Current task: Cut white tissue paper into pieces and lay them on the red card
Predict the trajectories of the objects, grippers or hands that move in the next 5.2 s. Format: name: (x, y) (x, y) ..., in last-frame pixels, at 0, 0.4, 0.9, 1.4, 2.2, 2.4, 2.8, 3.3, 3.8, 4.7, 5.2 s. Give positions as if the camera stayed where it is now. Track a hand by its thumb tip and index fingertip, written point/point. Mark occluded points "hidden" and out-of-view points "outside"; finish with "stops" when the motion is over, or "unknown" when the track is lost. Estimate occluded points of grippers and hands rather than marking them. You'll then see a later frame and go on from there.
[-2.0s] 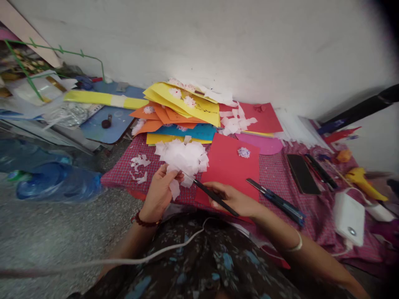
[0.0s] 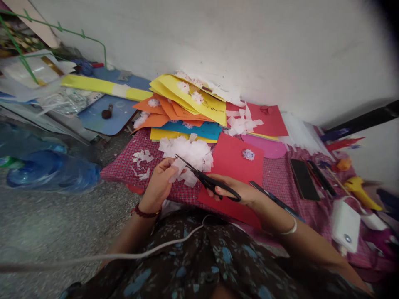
black-handled scissors: (206, 180) (206, 177) (209, 180) (210, 171) (205, 178) (203, 177) (206, 175) (203, 178) (203, 178) (206, 172) (277, 173)
white tissue paper strip: (176, 169) (176, 168) (172, 155) (176, 156) (175, 164) (175, 164) (171, 158) (169, 158) (172, 162) hidden hidden
left hand: (181, 168)/(175, 168) (179, 168)/(176, 164) (175, 161)/(169, 161) (179, 163)/(175, 164) (179, 166)/(174, 165) (180, 166)/(175, 165) (173, 163)/(169, 161) (172, 157)/(169, 158) (175, 159)/(170, 160) (171, 158)/(165, 157) (181, 154)/(175, 138)
right hand: (215, 190)/(207, 189) (210, 185)/(205, 185) (216, 193)/(204, 185) (218, 179)/(207, 179) (210, 188)/(204, 187) (209, 187)/(204, 187) (212, 183)/(206, 184) (211, 188)/(200, 185) (209, 188)/(200, 185) (220, 182)/(204, 183) (281, 183)/(284, 173)

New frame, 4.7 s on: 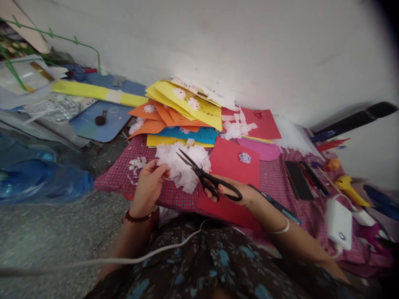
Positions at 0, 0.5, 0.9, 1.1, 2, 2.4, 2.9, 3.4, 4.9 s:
black-handled scissors: (205, 178) (273, 174) (277, 169) stops
left hand: (169, 165)/(163, 164) (180, 161)/(173, 145) (191, 164)/(184, 151) (188, 158)/(183, 147) (205, 200)/(202, 193) (183, 193)/(188, 189) (146, 186)/(149, 176) (133, 164)/(133, 162) (202, 204)/(213, 194)
right hand: (220, 189)/(203, 190) (277, 185)/(279, 175) (292, 184)/(293, 174) (281, 201)/(281, 188) (275, 206)/(274, 197) (275, 202)/(278, 195) (275, 204)/(283, 198) unknown

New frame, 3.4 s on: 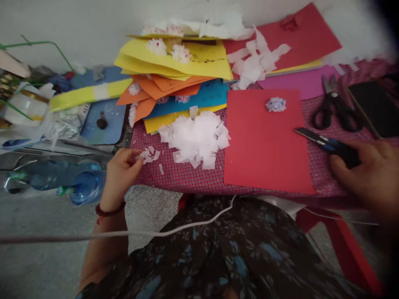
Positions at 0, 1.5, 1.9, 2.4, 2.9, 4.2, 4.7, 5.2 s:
red card sheet: (267, 139) (263, 141) (267, 141) (277, 138) stops
left hand: (143, 157)/(143, 155) (228, 178)/(239, 164) (230, 173)/(243, 158) (253, 179)/(266, 166) (260, 89)/(250, 93) outside outside (285, 21)/(283, 15)

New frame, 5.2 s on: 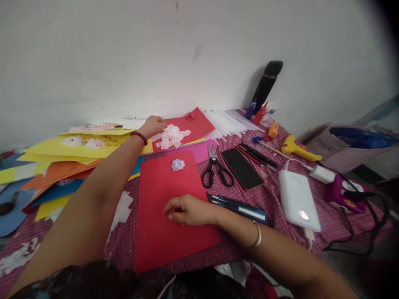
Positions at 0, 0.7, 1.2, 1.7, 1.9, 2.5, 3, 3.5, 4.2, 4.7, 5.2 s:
black-handled scissors: (215, 167) (215, 167) (215, 167) (215, 167) (215, 167) (215, 167) (214, 167) (220, 161) (149, 249) (107, 254) (115, 243)
white tissue paper strip: hidden hidden hidden hidden (159, 125) (151, 224) (131, 220) (127, 226) (58, 260) (64, 260) (57, 257)
left hand: (168, 125)/(168, 122) (162, 131)/(160, 131) (179, 129)/(170, 129) unknown
right hand: (170, 219)/(163, 217) (170, 218)/(163, 217) (170, 218)/(163, 217) (170, 218)/(163, 216) (170, 216)/(165, 216) (159, 202)/(165, 201) (211, 181)/(220, 169) (214, 172)/(220, 162) (121, 298)/(142, 238) outside/(103, 252) (84, 274)/(108, 243)

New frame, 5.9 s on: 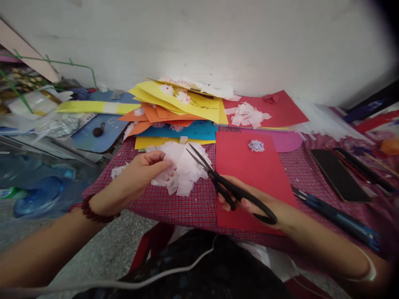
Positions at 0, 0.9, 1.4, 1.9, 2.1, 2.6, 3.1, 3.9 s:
black-handled scissors: (224, 184) (233, 170) (218, 182) (216, 178) (216, 175) (219, 166) (214, 175) (210, 169)
white tissue paper strip: (167, 165) (175, 143) (172, 155) (168, 162) (164, 160) (171, 139) (168, 136) (171, 139)
left hand: (178, 165)/(174, 166) (176, 152)/(173, 155) (183, 158)/(181, 158) (183, 155)/(180, 156) (173, 158)/(167, 158) (171, 146)/(163, 148) (169, 144)/(162, 146) (169, 142)/(163, 140)
right hand: (237, 203)/(214, 181) (234, 188)/(217, 165) (225, 197)/(205, 176) (217, 189)/(204, 174) (220, 186)/(208, 178) (228, 172)/(214, 177) (222, 189)/(207, 182) (225, 175)/(207, 181)

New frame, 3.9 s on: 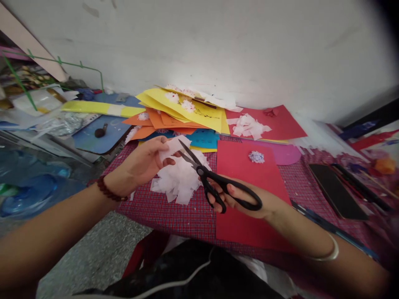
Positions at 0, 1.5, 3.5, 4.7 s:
black-handled scissors: (212, 179) (212, 185) (305, 177) (304, 179)
white tissue paper strip: (175, 146) (176, 155) hidden hidden
left hand: (173, 150)/(167, 147) (180, 157)/(175, 158) (161, 188)/(165, 181) (210, 182)/(213, 176)
right hand: (228, 187)/(208, 191) (217, 197)/(212, 200) (311, 188)/(311, 177) (250, 189)/(242, 179)

